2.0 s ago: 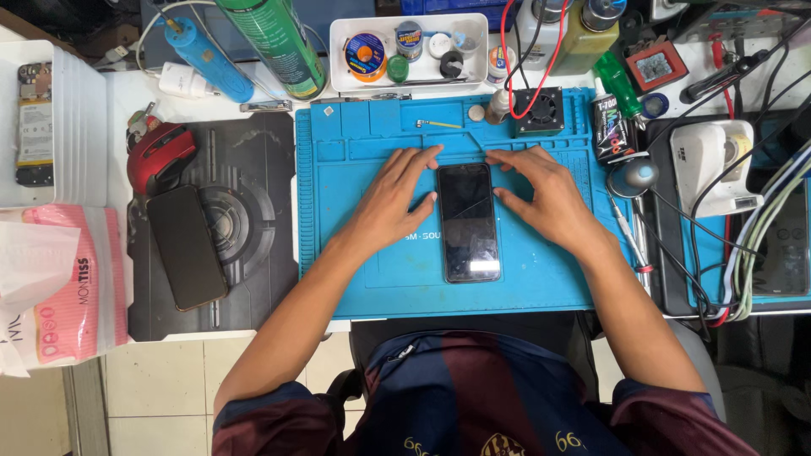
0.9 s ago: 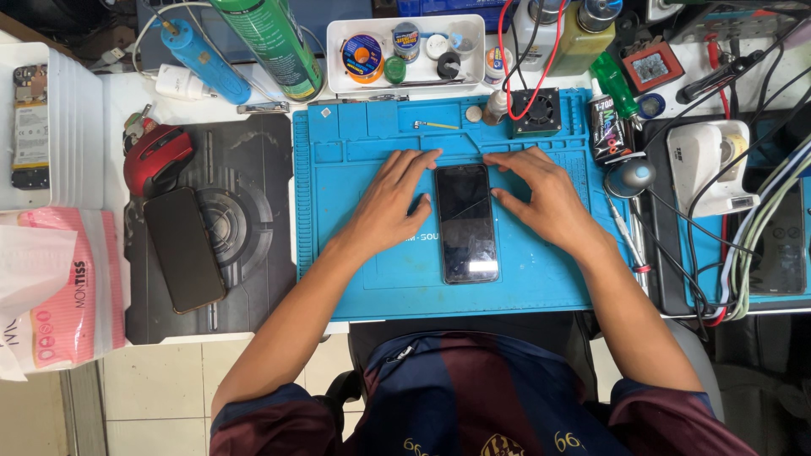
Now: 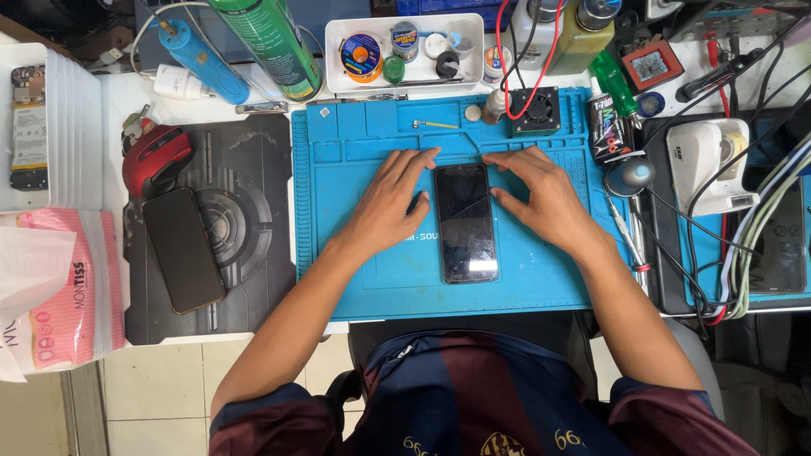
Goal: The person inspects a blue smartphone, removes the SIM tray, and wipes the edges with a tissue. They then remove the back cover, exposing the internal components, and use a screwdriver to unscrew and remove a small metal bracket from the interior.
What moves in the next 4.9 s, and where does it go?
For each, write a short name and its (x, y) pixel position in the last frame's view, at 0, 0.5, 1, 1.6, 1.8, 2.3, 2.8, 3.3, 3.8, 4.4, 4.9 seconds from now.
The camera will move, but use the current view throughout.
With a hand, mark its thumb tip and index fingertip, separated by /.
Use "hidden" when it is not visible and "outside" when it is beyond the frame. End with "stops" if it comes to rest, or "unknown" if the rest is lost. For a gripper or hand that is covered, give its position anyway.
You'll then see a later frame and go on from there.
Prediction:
blue smartphone: (465, 223) (465, 223) (465, 223) (470, 222) (457, 189) (470, 200) (472, 213) (461, 217) (476, 219) (476, 204) (474, 201)
left hand: (423, 196)/(434, 149) (429, 198)/(435, 146) (442, 206)/(434, 148) (454, 215)/(449, 146) (436, 174)/(420, 129) (448, 216)/(428, 172) (458, 232)/(434, 185) (458, 220)/(472, 215) (449, 216)/(470, 196) (449, 218)/(460, 190) (483, 238)/(467, 182)
right hand: (496, 197)/(486, 158) (496, 197)/(486, 158) (495, 205)/(485, 160) (500, 205)/(489, 153) (493, 192)/(469, 178) (489, 242)/(473, 202) (482, 254)/(469, 207) (485, 259)/(503, 191) (493, 253)/(514, 199) (496, 240)/(520, 188) (488, 263)/(540, 189)

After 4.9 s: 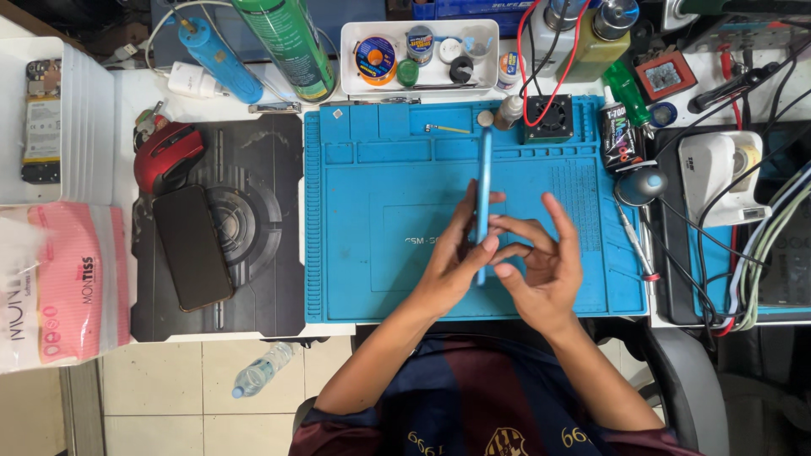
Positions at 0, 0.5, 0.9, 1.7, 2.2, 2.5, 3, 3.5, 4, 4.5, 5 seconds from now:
blue smartphone: (483, 205) (489, 215) (485, 219) (482, 222) (481, 222) (483, 223) (483, 222) (485, 221) (490, 219) (494, 218) (499, 216)
left hand: (491, 242)/(476, 186) (462, 218)/(473, 190) (466, 232)/(442, 187) (462, 239)/(436, 190) (442, 242)/(436, 193) (443, 241)/(438, 194) (461, 251)/(441, 192) (465, 239)/(442, 190) (481, 270)/(452, 189) (491, 261)/(456, 184) (519, 296)/(445, 185)
right hand: (496, 267)/(550, 194) (516, 229)/(503, 193) (529, 215)/(483, 201) (526, 215)/(475, 207) (524, 218)/(473, 207) (525, 218)/(473, 209) (528, 219)/(476, 216) (528, 223)/(481, 212) (533, 217)/(483, 210) (539, 215)/(488, 204) (559, 194)/(490, 188)

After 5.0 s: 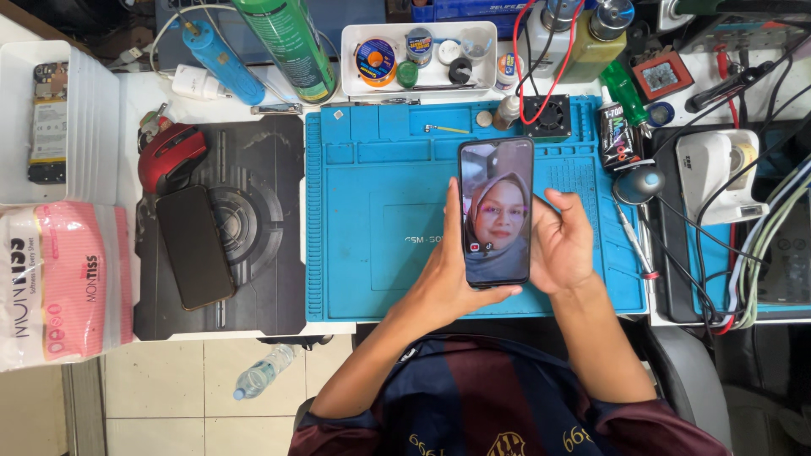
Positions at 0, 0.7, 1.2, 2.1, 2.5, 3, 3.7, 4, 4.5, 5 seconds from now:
blue smartphone: (497, 213) (489, 202) (491, 202) (493, 206) (497, 197) (498, 186) (485, 222) (495, 211) (481, 233) (485, 224)
left hand: (518, 292)/(443, 182) (509, 279)/(434, 175) (511, 279)/(436, 175) (513, 281)/(438, 176) (516, 268)/(455, 172) (475, 227)/(475, 220) (509, 275)/(477, 241) (472, 238)/(449, 222) (448, 238)/(453, 224) (457, 236)/(458, 220)
right hand: (556, 190)/(488, 185) (533, 194)/(477, 189) (535, 193)/(477, 191) (541, 196)/(479, 193) (530, 193)/(476, 186) (504, 207)/(535, 158) (488, 222)/(475, 231) (497, 212)/(488, 199) (591, 95)/(590, 77) (595, 83)/(586, 80)

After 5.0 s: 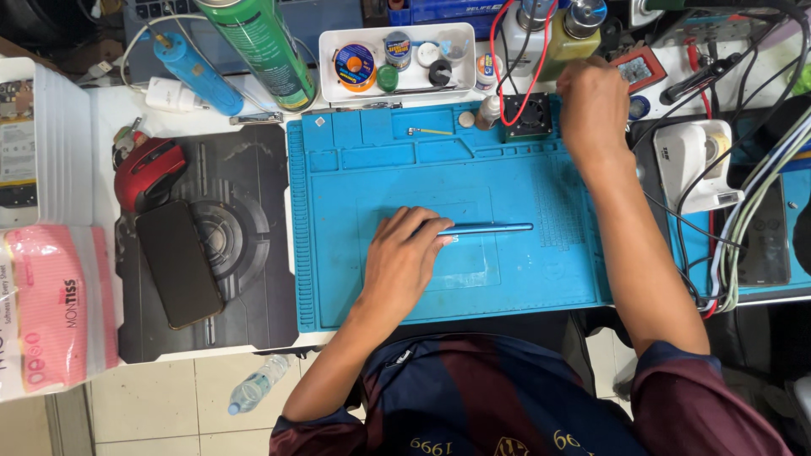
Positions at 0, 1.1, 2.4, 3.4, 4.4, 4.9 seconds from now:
right hand: (575, 85)/(565, 82) (515, 222)/(508, 213) (504, 234)/(511, 226) (504, 230)/(508, 224) (583, 78)/(577, 83) (581, 81)/(572, 86)

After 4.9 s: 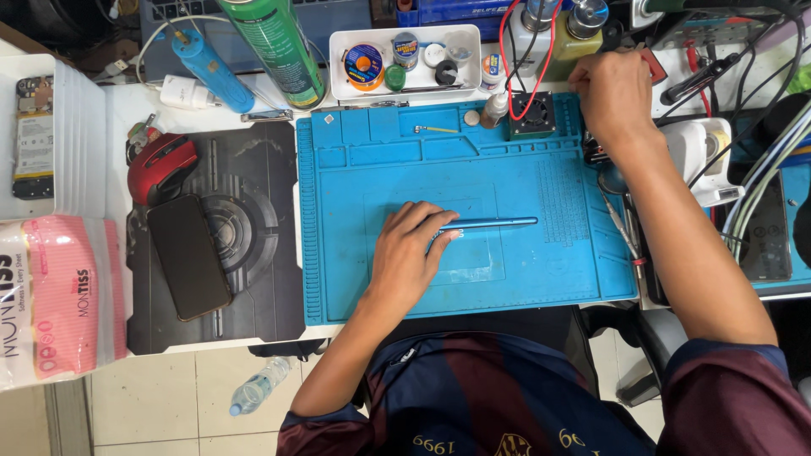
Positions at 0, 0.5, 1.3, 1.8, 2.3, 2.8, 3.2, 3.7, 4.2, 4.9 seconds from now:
blue smartphone: (480, 224) (481, 223) (481, 220) (481, 218) (464, 220) (444, 186) (453, 194) (452, 202) stops
left hand: (455, 236)/(454, 219) (456, 236)/(454, 219) (456, 233)/(453, 215) (455, 231)/(451, 211) (447, 234)/(432, 187) (427, 221)/(405, 167) (434, 208)/(426, 165) (412, 208)/(448, 191) (408, 208)/(439, 190) (409, 207)/(438, 189)
right hand: (585, 80)/(576, 84) (583, 86)/(581, 88) (576, 96)/(577, 77) (530, 233)/(526, 215) (523, 217)/(518, 209) (493, 223)/(486, 224) (487, 244)/(480, 242) (484, 253)/(483, 252) stops

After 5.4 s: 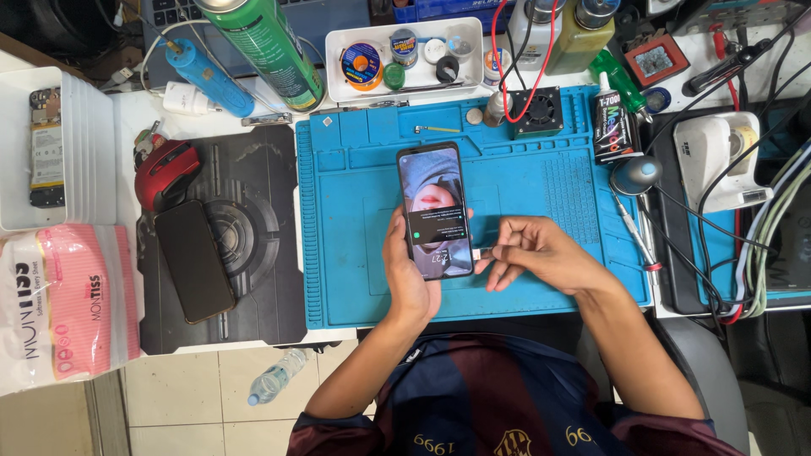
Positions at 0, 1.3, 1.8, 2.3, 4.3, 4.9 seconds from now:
blue smartphone: (436, 210) (427, 206) (422, 197) (484, 219) (472, 217) (485, 213)
SIM tray: (482, 255) (481, 236) hidden hidden (485, 234) (485, 234)
left hand: (398, 216)/(429, 196) (391, 213)/(411, 192) (388, 240)/(393, 202) (381, 226)/(472, 203) (460, 242)/(457, 212) (462, 228)/(463, 212)
right hand: (495, 247)/(505, 255) (488, 236)/(512, 245) (504, 211)/(477, 212) (546, 159)/(526, 158) unknown

